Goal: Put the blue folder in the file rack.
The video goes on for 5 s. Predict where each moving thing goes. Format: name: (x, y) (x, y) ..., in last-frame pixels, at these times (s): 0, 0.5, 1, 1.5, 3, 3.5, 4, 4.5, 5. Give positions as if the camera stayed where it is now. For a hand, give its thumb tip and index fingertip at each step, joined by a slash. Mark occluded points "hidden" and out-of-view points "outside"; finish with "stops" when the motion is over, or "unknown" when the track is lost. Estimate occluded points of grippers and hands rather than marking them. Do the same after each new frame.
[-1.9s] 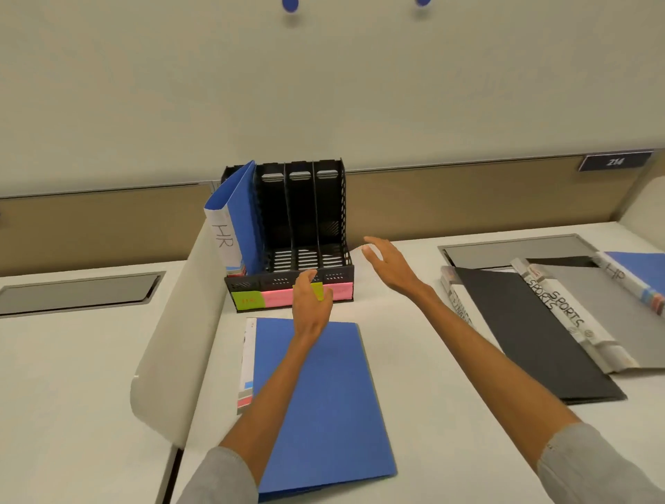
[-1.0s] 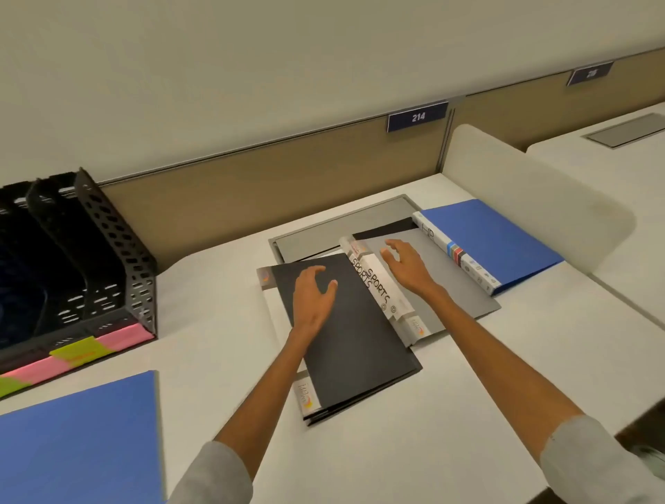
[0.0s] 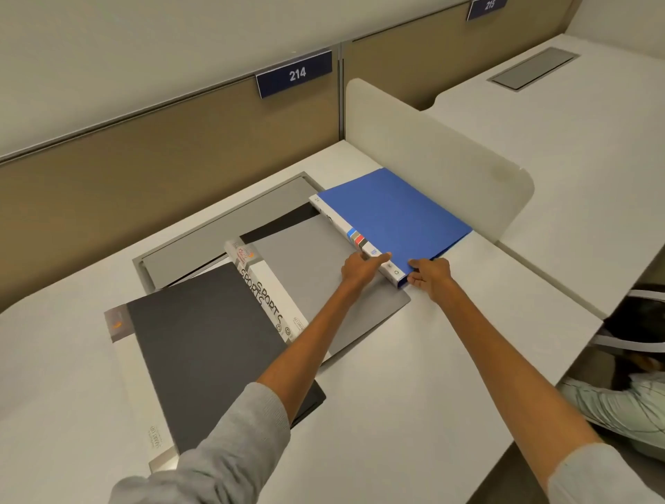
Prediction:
blue HR folder: (391, 220) (362, 222) (269, 202) (85, 248) outside outside outside outside outside
left hand: (388, 255)/(375, 260) (367, 259)/(354, 256) (256, 280)/(239, 266) (56, 364)/(12, 349) outside outside outside outside outside
right hand: (409, 264)/(415, 263) (385, 260)/(392, 265) (283, 232)/(289, 237) outside unknown

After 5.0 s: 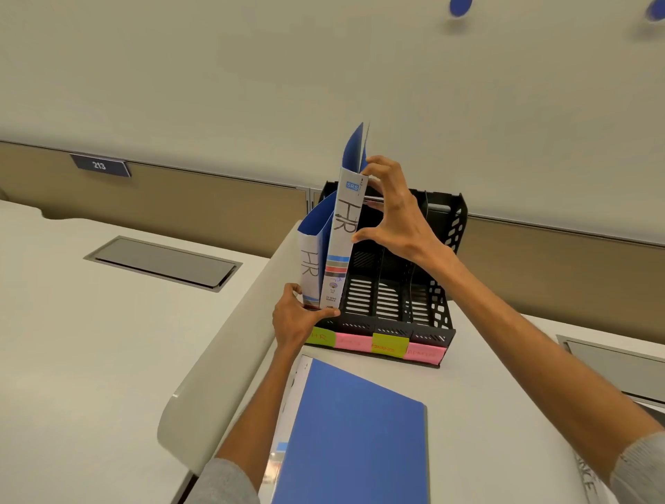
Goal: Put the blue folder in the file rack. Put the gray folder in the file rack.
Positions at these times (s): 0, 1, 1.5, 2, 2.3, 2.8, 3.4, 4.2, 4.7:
blue HR folder: (345, 229) (345, 229) (339, 229) (335, 238) (333, 246) stops
left hand: (337, 306)/(301, 290) (330, 305)/(302, 295) (341, 301)/(302, 290) (339, 305)/(305, 294) (342, 309)/(305, 295) (340, 316)/(305, 295) (329, 339)/(305, 312) (384, 399)/(369, 365) (518, 454)/(504, 414)
right hand: (350, 232)/(362, 176) (350, 243)/(360, 190) (334, 217)/(342, 173) (332, 198)/(319, 188) (331, 213)/(316, 204) (329, 231)/(317, 221) (375, 278)/(376, 249) (492, 421)/(492, 398) outside

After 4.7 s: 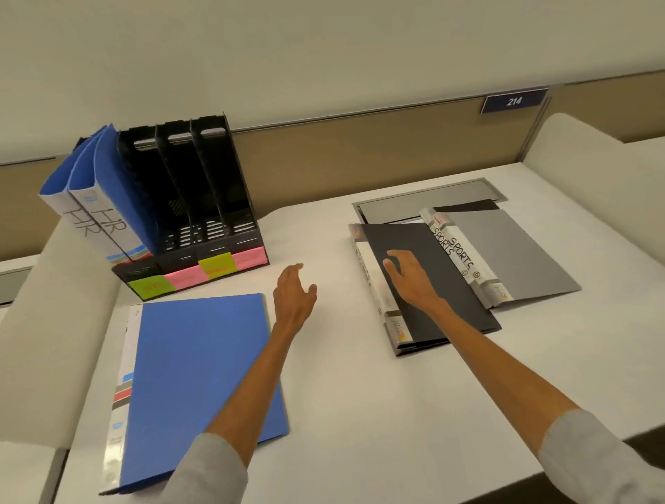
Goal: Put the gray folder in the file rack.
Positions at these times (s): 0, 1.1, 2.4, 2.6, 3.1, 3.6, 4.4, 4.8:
gray SPORTS folder: (503, 256) (508, 252) (453, 207) (427, 197) (343, 174) (204, 167) (91, 168) (110, 175)
left hand: (312, 285)/(300, 266) (485, 266)/(471, 269) (432, 235)/(417, 217) (408, 230)/(397, 211) (326, 228)/(307, 211) (231, 245)/(211, 239) (150, 241)/(127, 234) (155, 233)/(140, 228)
right hand: (387, 262)/(390, 254) (517, 269)/(529, 264) (481, 156)/(485, 138) (439, 141)/(440, 109) (346, 79)/(336, 72) (163, 72)/(166, 54) (17, 85)/(18, 60) (59, 110)/(56, 87)

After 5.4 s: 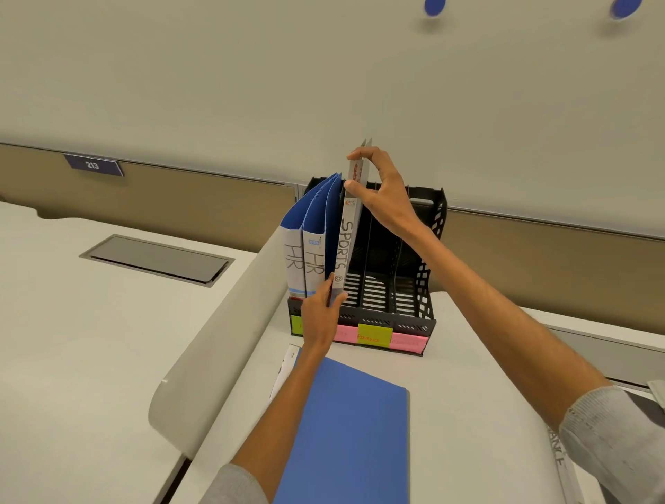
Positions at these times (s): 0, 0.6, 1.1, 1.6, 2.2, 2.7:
gray SPORTS folder: (350, 227) (352, 225) (347, 245) (350, 249) (346, 251) (353, 259)
left hand: (344, 293)/(333, 275) (340, 296)/(329, 291) (333, 297)/(335, 293) (353, 295)/(335, 292) (337, 300)/(323, 293) (338, 311)/(335, 307)
right hand: (350, 180)/(352, 159) (355, 185)/(357, 162) (335, 228)/(333, 221) (351, 233)/(343, 218) (347, 249)/(346, 214) (372, 288)/(377, 248)

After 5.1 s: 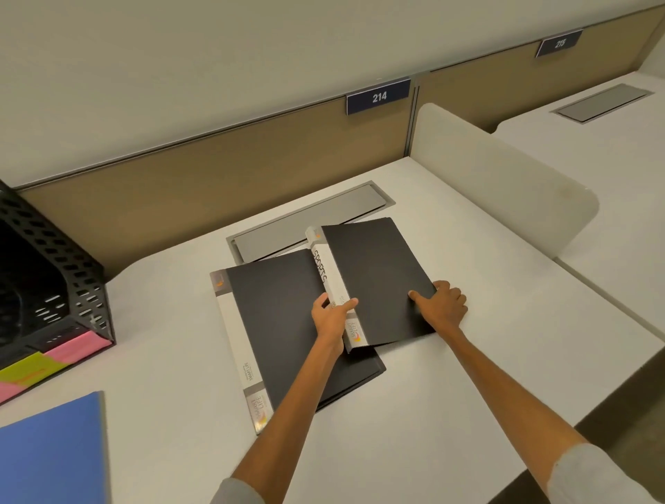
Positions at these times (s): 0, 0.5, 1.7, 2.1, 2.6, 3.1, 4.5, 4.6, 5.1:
black SPORTS folder: (372, 283) (332, 279) outside outside outside outside outside outside outside
left hand: (357, 304)/(338, 297) (312, 301)/(294, 281) (39, 365)/outside outside outside outside outside outside outside
right hand: (412, 292)/(437, 288) (360, 297)/(380, 290) outside outside outside outside outside outside outside

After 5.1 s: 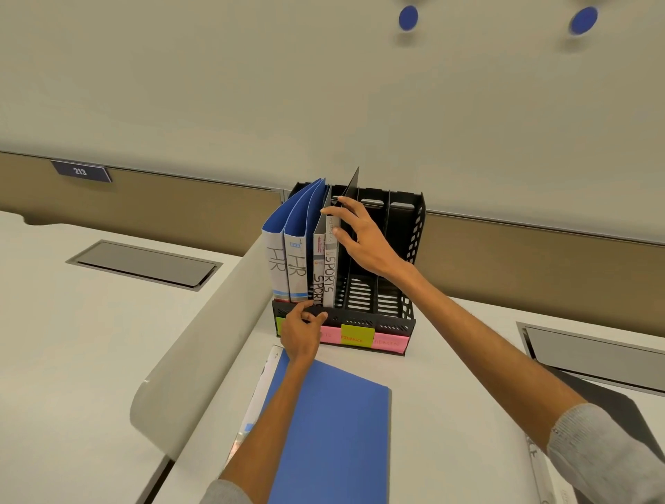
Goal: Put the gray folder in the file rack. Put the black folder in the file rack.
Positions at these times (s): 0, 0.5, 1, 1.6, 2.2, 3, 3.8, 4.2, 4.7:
black FINANCE folder: (587, 421) (587, 421) (587, 421) (587, 421) (610, 494) (625, 456) (532, 323) (446, 294) (380, 249)
left hand: (325, 313)/(313, 303) (343, 315)/(318, 302) (383, 341)/(361, 326) (480, 393)/(468, 382) (599, 498)/(545, 464) (647, 495)/(599, 449) (550, 384)/(526, 352) (467, 351)/(444, 333) (395, 295)/(371, 275)
right hand: (334, 228)/(324, 210) (351, 236)/(349, 203) (419, 297)/(417, 275) (567, 387)/(562, 371) (641, 481)/(644, 463) (657, 403)/(651, 379) (615, 218)/(617, 190) (492, 192)/(494, 158) (399, 146)/(403, 111)

